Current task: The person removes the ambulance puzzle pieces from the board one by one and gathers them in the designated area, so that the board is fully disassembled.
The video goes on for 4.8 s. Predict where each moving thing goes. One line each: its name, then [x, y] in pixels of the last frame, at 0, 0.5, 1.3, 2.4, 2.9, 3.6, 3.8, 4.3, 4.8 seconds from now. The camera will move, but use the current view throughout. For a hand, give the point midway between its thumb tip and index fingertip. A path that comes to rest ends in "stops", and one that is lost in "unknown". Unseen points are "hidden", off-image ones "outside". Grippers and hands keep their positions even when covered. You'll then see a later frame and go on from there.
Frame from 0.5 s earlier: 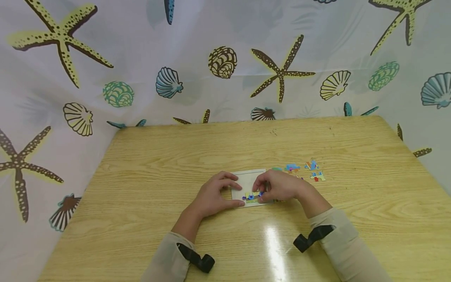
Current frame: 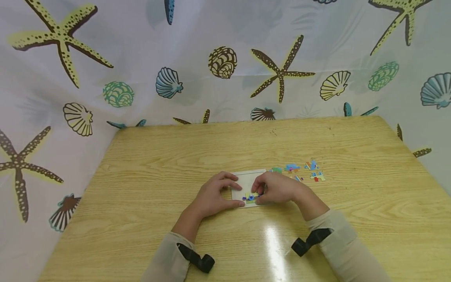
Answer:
green and yellow puzzle piece with blue wheel and purple tab: [250, 198] [251, 198] [258, 192] [277, 187] [289, 190] [297, 195] stops
right hand: [241, 192] [241, 189] [246, 184] [264, 180] [274, 183] [278, 181] [269, 174] [254, 179] [245, 188]

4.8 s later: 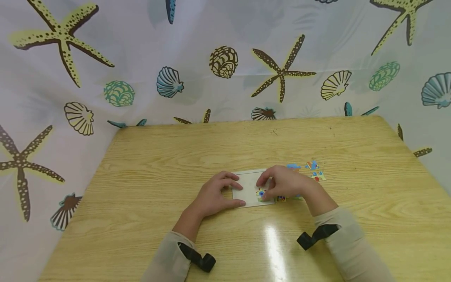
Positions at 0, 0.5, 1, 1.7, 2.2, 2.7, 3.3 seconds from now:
yellow corner puzzle piece with blue wheel: [262, 194] [262, 194] [266, 192] [277, 180] [287, 181] [298, 181] [314, 185]
right hand: [246, 188] [245, 190] [250, 185] [261, 174] [270, 173] [280, 174] [295, 179]

